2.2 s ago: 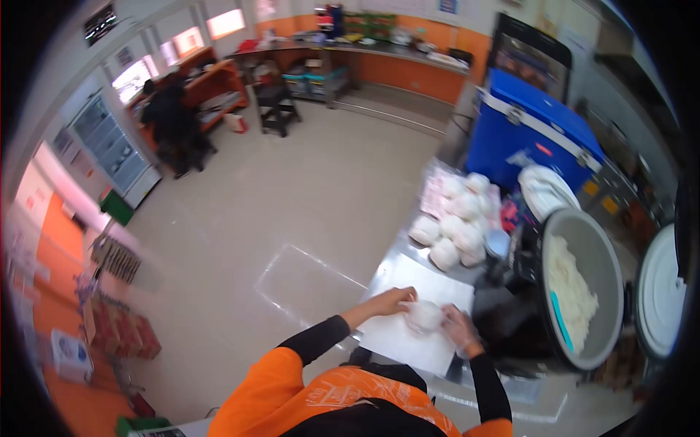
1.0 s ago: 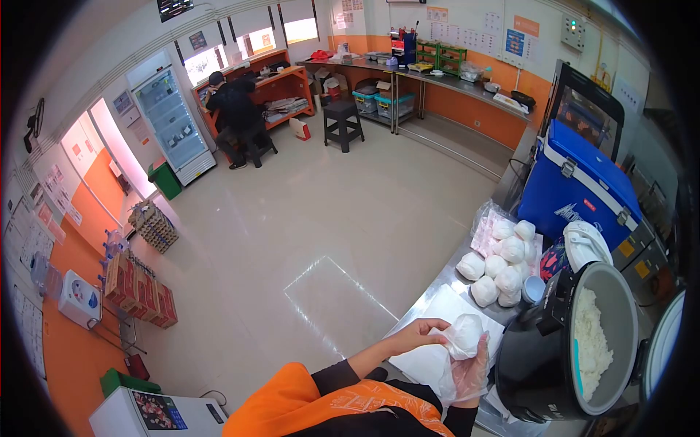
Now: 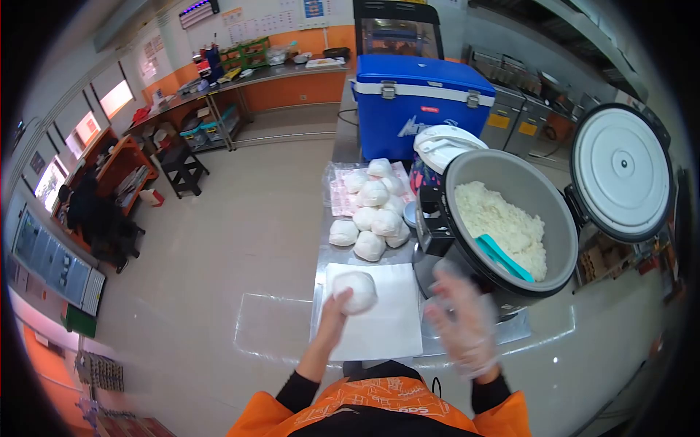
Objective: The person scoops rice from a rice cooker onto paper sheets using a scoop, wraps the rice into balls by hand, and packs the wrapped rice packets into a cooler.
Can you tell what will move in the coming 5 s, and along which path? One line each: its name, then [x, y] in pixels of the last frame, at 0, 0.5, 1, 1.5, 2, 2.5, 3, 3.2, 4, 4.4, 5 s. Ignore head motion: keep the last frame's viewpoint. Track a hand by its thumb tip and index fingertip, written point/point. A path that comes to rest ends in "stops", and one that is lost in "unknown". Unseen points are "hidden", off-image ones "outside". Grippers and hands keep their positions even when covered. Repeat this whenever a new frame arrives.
teal rice scoop: [499, 255] [493, 252] [495, 190] [483, 234] [515, 218] [474, 229] [491, 234] [494, 226] [471, 237] [483, 243] [486, 235]
paper-wrapped rice ball: [354, 292] [360, 220] stops
left hand: [348, 290]/[353, 284] [360, 209]/[346, 211] [360, 212]/[345, 210] [354, 213]/[341, 205] [452, 248]/[411, 202] [443, 252]/[400, 216] [437, 257]/[402, 217] [441, 253]/[403, 211] [449, 251]/[408, 207] [442, 253]/[403, 212] [449, 249]/[414, 203]
right hand: [428, 308]/[447, 272] [501, 268]/[510, 255] [512, 194]/[512, 184] [491, 225]/[494, 225] [531, 233]/[535, 227] [498, 241]/[494, 221] [507, 240]/[512, 236] [512, 228]/[513, 225] [489, 251]/[488, 244] [503, 257]/[506, 262] [502, 242]/[505, 252]

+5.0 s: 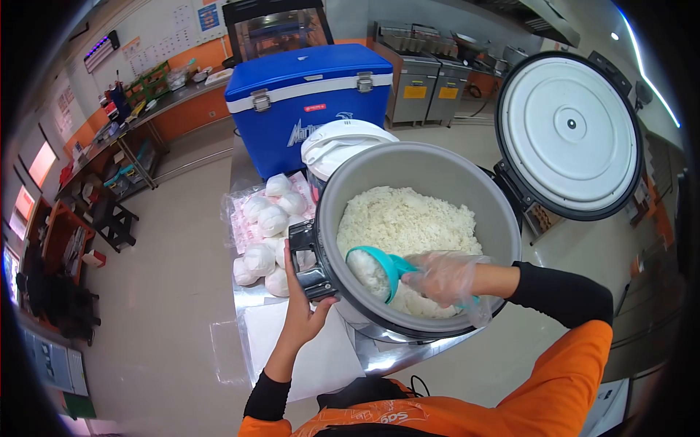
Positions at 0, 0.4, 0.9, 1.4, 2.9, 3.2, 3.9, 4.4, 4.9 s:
teal rice scoop: [383, 271] [387, 213] [321, 331] [303, 329] [404, 263] [414, 281] stops
left hand: [339, 298]/[286, 250] [337, 305]/[285, 249] [289, 375]/[267, 350] [285, 376]/[258, 346] [287, 396]/[289, 390] [289, 393]/[288, 391] [260, 346]/[254, 338] [270, 341]/[266, 330] [266, 339]/[265, 334]
right hand: [404, 280]/[415, 283] [395, 229]/[400, 242] [327, 361]/[317, 364] [313, 345]/[317, 322] [420, 274]/[427, 255] [408, 289]/[420, 266] [308, 336]/[311, 333] [311, 334]/[320, 326] [294, 360]/[288, 348]

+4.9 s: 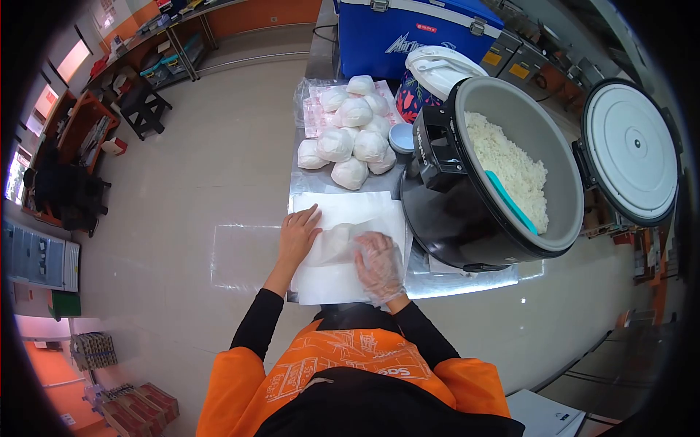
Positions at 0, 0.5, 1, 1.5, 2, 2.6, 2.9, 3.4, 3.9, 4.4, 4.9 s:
left hand: [321, 230]/[321, 224] [320, 229]/[320, 226] [327, 223]/[320, 201] [319, 212]/[315, 194] [317, 207]/[321, 199] [330, 219]/[332, 202] [338, 206]/[335, 191] [341, 234]/[341, 229] [332, 247]/[334, 245] [300, 260]/[298, 247] [320, 239]/[318, 225]
right hand: [359, 255]/[357, 239] [348, 267]/[342, 247] [348, 269]/[341, 249] [349, 269]/[341, 250] [347, 265]/[340, 244] [343, 263]/[337, 240] [341, 257]/[339, 234] [345, 251]/[348, 234] [364, 250]/[368, 246] [354, 237]/[352, 231] [359, 236]/[357, 229]

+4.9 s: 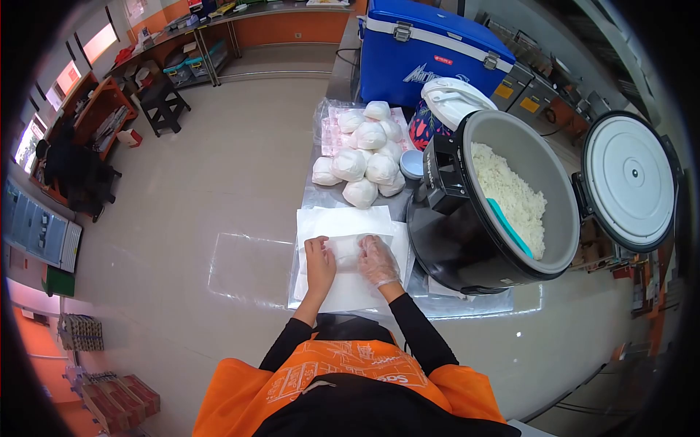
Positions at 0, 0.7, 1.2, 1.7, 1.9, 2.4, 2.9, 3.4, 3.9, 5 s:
teal rice scoop: [509, 226] [509, 226] [509, 226] [509, 226] [509, 226] [509, 226] [509, 226] [509, 226] [509, 226] [485, 198]
paper-wrapped rice ball: [347, 252] [348, 259] [349, 262] [349, 260] [352, 267] [357, 243] [374, 264] [360, 259] [328, 198] [329, 198]
left hand: [327, 251]/[326, 238] [328, 260]/[329, 254] [326, 275]/[327, 267] [329, 266]/[330, 251] [334, 273]/[336, 263] [338, 251]/[352, 236] [349, 275]/[352, 260] [328, 259]/[340, 250] [321, 187]/[310, 187] [435, 220]/[411, 182]
right hand: [364, 252]/[363, 245] [372, 266]/[371, 257] [378, 270]/[372, 265] [365, 248]/[361, 241] [367, 259]/[361, 250] [374, 253]/[363, 240] [412, 244]/[377, 244] [360, 257]/[368, 247] [519, 199]/[531, 196] [501, 212]/[501, 191]

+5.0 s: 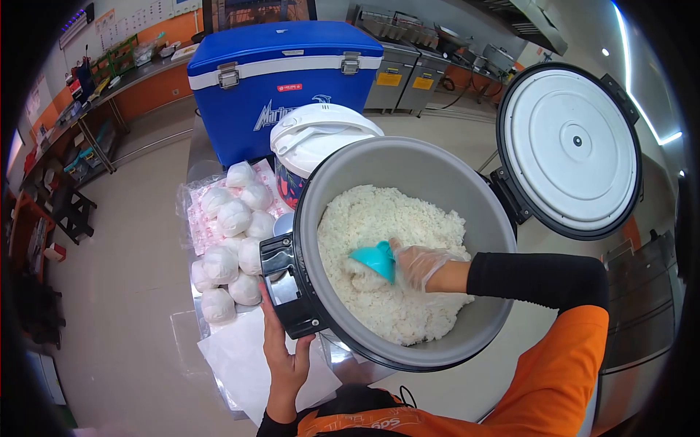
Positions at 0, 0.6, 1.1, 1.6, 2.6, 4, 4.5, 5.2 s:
teal rice scoop: [376, 260] [375, 304] [408, 264] [288, 391] [260, 367] [276, 305] stops
left hand: [311, 333]/[266, 299] [312, 334]/[268, 295] [281, 354]/[244, 322] [273, 393]/[236, 360] [272, 408]/[246, 384] [264, 407]/[259, 402] [231, 367]/[229, 362] [239, 373]/[230, 360]
right hand: [403, 268]/[398, 237] [407, 324]/[402, 286] [423, 286]/[418, 284] [307, 408]/[313, 407] [278, 379]/[272, 354] [283, 398]/[283, 380] [280, 348]/[285, 344] [274, 359]/[283, 347]

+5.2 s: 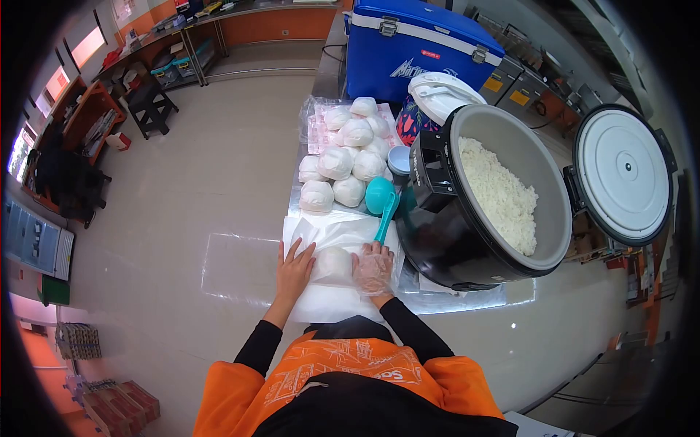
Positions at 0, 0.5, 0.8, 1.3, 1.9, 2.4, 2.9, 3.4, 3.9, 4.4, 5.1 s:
paper-wrapped rice ball: [334, 264] [333, 262] [329, 262] [329, 267] [332, 270] [332, 264] [332, 274] [333, 265] [336, 264] [348, 242] [336, 264]
left hand: [314, 260]/[314, 244] [317, 249]/[311, 226] [313, 239]/[318, 225] [329, 257]/[328, 255] [322, 273]/[324, 269] [308, 266]/[308, 249] [308, 278]/[310, 272] [310, 273]/[310, 267] [318, 269]/[317, 257] [319, 245]/[340, 231] [316, 260]/[322, 249]
right hand: [355, 256]/[367, 248] [379, 248]/[379, 242] [336, 283]/[331, 270] [334, 280]/[327, 265] [345, 268]/[346, 265] [356, 258]/[355, 239] [357, 292]/[353, 270] [357, 269]/[354, 267] [355, 261]/[349, 248] [379, 242]/[368, 226] [357, 253]/[342, 246]

